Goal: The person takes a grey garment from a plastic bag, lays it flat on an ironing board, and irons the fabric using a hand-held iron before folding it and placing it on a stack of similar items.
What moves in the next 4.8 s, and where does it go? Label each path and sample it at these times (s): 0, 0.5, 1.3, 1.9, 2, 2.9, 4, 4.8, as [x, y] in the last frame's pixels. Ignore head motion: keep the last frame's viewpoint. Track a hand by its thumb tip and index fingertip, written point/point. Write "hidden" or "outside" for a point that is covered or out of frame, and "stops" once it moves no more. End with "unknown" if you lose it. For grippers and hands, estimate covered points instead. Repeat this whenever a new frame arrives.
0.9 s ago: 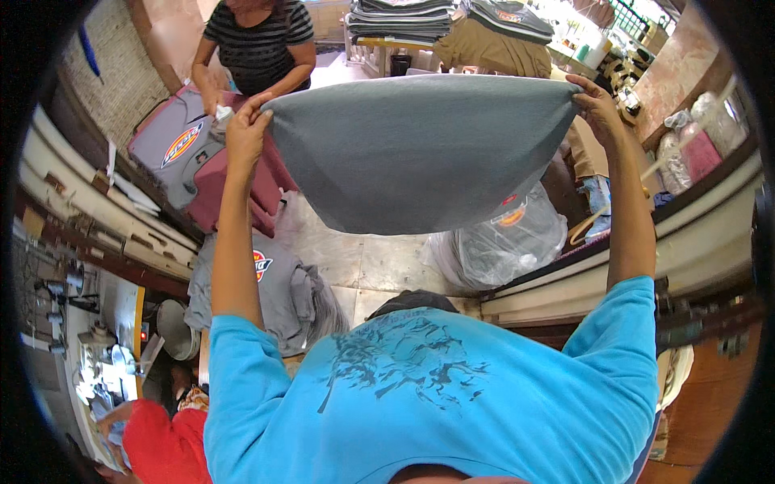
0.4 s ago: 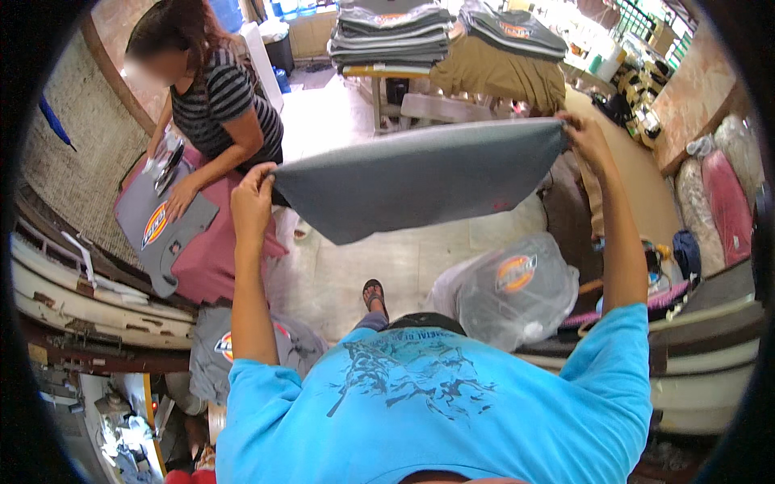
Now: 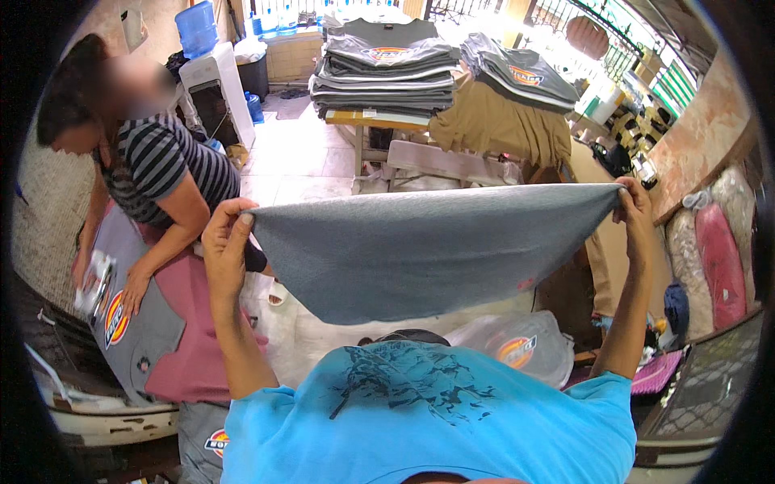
grey Dickies logo shirt: [430, 248] [404, 100] [391, 50] [391, 54] [391, 54] [391, 54] hidden hidden
left hand: [249, 216]/[255, 209] [290, 38]/[291, 38] [315, 55]/[314, 55] [362, 40]/[360, 31] [360, 45]/[358, 35] [332, 50]/[335, 45] [450, 306]/[450, 308] [425, 482]/[425, 480]
right hand: [620, 189]/[615, 185] [527, 26]/[526, 27] [463, 60]/[460, 59] [425, 35]/[430, 29] [427, 41]/[432, 33] [445, 48]/[456, 40] [322, 395]/[316, 396] outside

